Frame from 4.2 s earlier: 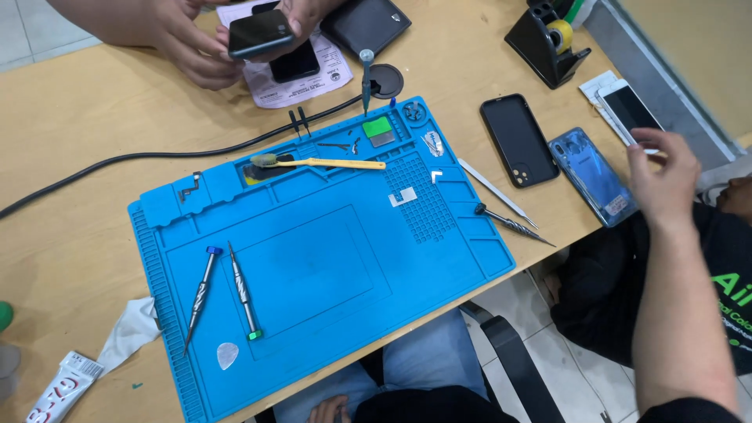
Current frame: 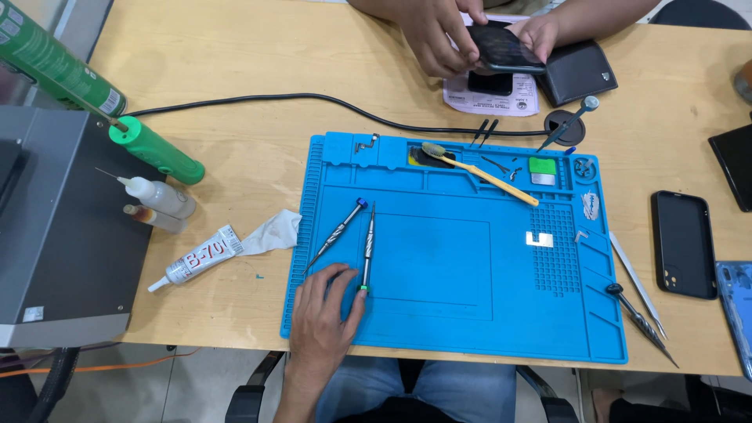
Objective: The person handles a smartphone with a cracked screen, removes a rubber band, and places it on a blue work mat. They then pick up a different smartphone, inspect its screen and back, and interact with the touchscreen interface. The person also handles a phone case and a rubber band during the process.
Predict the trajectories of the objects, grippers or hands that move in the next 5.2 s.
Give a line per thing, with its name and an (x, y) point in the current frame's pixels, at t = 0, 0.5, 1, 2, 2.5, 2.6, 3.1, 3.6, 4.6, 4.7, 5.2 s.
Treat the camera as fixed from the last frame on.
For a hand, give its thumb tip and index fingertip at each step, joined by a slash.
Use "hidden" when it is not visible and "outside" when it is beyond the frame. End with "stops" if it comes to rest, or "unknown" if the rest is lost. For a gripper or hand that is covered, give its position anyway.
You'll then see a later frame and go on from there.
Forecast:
silver screwdriver with blue cap: (337, 233) (337, 233) (346, 208) (388, 201) (407, 192) (408, 184) (421, 181) (395, 181) stops
silver screwdriver with green cap: (369, 247) (369, 247) (369, 247) (393, 196) (413, 179) (413, 180) (419, 174) (400, 174) stops
left hand: (363, 289)/(357, 270) (363, 286)/(358, 267) (345, 212)/(340, 211) (376, 191)/(381, 192) (387, 184)/(409, 175) (394, 183)/(408, 176) (409, 184)/(412, 181) (406, 212)/(407, 196) (340, 295)/(338, 277) stops

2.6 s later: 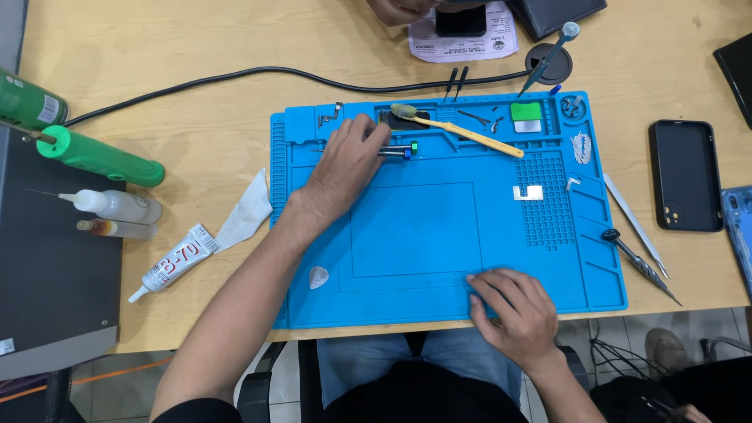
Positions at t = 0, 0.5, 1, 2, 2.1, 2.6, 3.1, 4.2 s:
black phone case: (686, 175) (686, 175) (686, 175) (686, 175) (686, 175) (684, 177) (550, 211) (384, 239)
dark smartphone with photo-collage wallpaper: outside outside outside outside outside outside outside (422, 70)
left hand: (370, 152)/(382, 143) (386, 151)/(388, 148) (380, 184)/(380, 165) (327, 277)/(323, 260) (327, 277)/(322, 260) (328, 279)/(323, 262) (329, 279)/(322, 259) (380, 275)/(368, 230)
right hand: (472, 293)/(468, 280) (471, 294)/(469, 281) (470, 302)/(467, 283) (484, 298)/(479, 280) (539, 281)/(536, 264) (662, 226)/(671, 217) (586, 281)/(592, 273) (464, 84)/(432, 84)

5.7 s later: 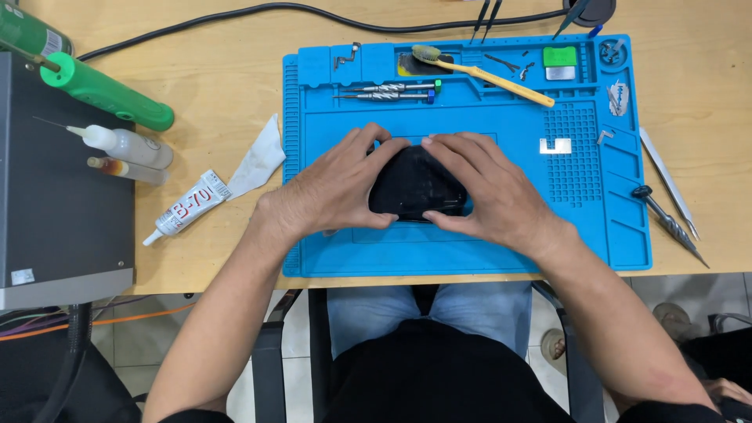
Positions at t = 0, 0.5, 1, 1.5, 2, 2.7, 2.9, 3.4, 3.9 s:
dark smartphone with photo-collage wallpaper: (414, 183) (410, 184) (410, 185) (411, 185) (411, 186) (413, 191) (413, 192) (414, 202) (420, 204)
left hand: (391, 220)/(404, 145) (387, 224)/(398, 149) (386, 223)/(400, 151) (386, 220)/(401, 153) (386, 220)/(405, 154) (396, 229)/(415, 159) (396, 228)/(416, 161) (391, 231)/(421, 172) (413, 219)/(417, 179)
right hand: (428, 210)/(422, 142) (427, 215)/(419, 148) (423, 213)/(415, 157) (420, 214)/(414, 156) (436, 215)/(438, 146) (449, 232)/(459, 155) (455, 222)/(464, 149) (457, 184)/(444, 187) (478, 152)/(451, 148)

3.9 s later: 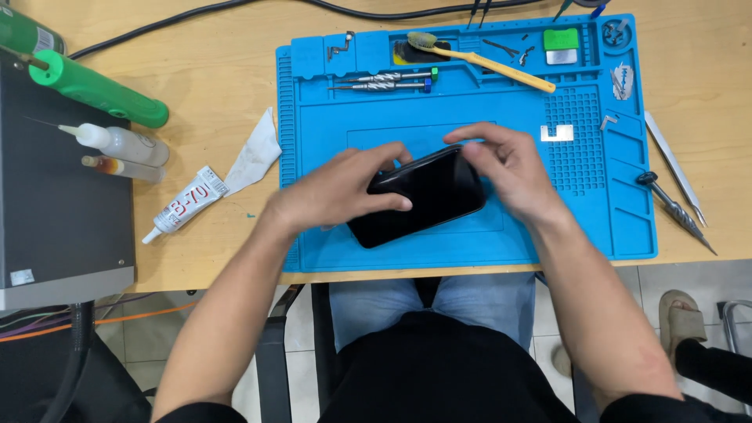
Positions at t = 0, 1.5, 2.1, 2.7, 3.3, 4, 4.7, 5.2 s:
black phone case: (416, 196) (495, 199) (447, 217) (426, 214) (426, 215) (422, 210) (418, 206) (420, 196)
dark smartphone with photo-collage wallpaper: (416, 199) (495, 199) (445, 219) (425, 220) (425, 220) (422, 213) (418, 209) (420, 198)
left hand: (409, 213)/(412, 172) (487, 254)/(481, 211) (447, 201)/(435, 165) (389, 193)/(375, 179) (389, 194)/(378, 182) (378, 187)/(366, 178) (364, 178)/(362, 178) (363, 177)/(360, 177)
right hand: (474, 144)/(447, 141) (553, 189)/(476, 160) (497, 230)/(455, 210) (492, 242)/(473, 212) (496, 229)/(474, 213) (481, 241)/(476, 200) (483, 244)/(482, 221) (483, 224)/(480, 211)

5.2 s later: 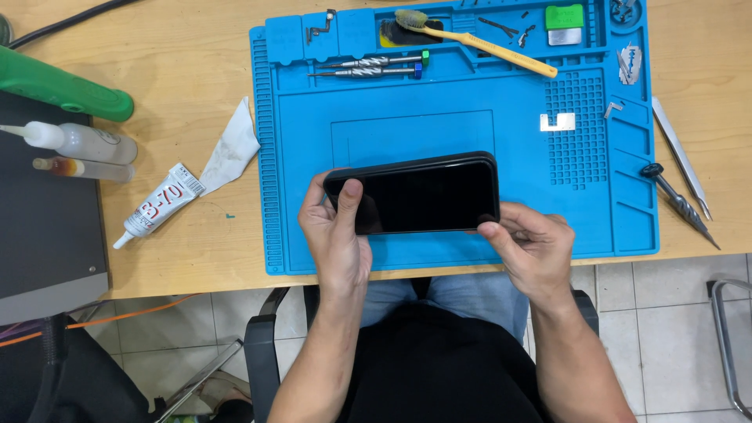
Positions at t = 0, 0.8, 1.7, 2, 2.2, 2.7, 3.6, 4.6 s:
black phone case: (411, 194) (468, 214) (504, 202) (500, 209) (506, 208) (526, 184) (520, 180) (506, 191)
dark smartphone with photo-collage wallpaper: (411, 196) (468, 214) (504, 202) (500, 209) (506, 208) (526, 184) (520, 180) (506, 191)
left hand: (350, 175)/(347, 174) (395, 179)/(394, 142) (477, 251)/(489, 231) (477, 252)/(492, 231) (479, 255)/(496, 235) (387, 234)/(360, 195) (379, 228)/(359, 198) (451, 171)/(472, 152)
right hand: (479, 222)/(476, 209) (519, 212)/(428, 187) (548, 229)/(461, 177) (545, 230)/(457, 183) (562, 230)/(466, 180) (588, 185)/(505, 138) (580, 182)/(499, 137) (567, 185)/(494, 149)

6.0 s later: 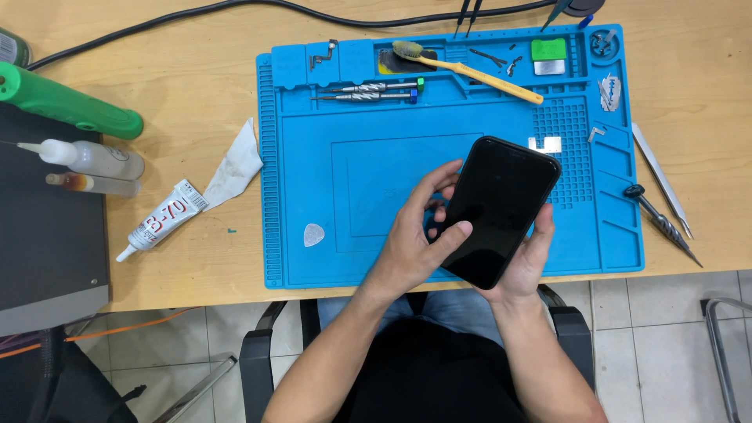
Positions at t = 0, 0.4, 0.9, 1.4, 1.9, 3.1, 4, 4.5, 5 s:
black phone case: (493, 211) (494, 212) (496, 213) (496, 212) (494, 213) outside stops
dark smartphone with photo-collage wallpaper: (493, 211) (494, 212) (496, 213) (496, 212) (494, 213) outside stops
left hand: (472, 228)/(461, 165) (472, 226)/(460, 163) (475, 229)/(462, 164) (475, 231)/(461, 166) (476, 232)/(460, 165) (338, 27)/outside (332, 7)/outside (232, 248)/(209, 224) (242, 240)/(223, 225)
right hand: (555, 200)/(473, 182) (553, 198)/(471, 176) (555, 196)/(473, 176) (557, 194)/(477, 188) (554, 196)/(472, 175) (437, 254)/(432, 210) (432, 246)/(422, 216) (439, 254)/(424, 226) (435, 254)/(420, 228)

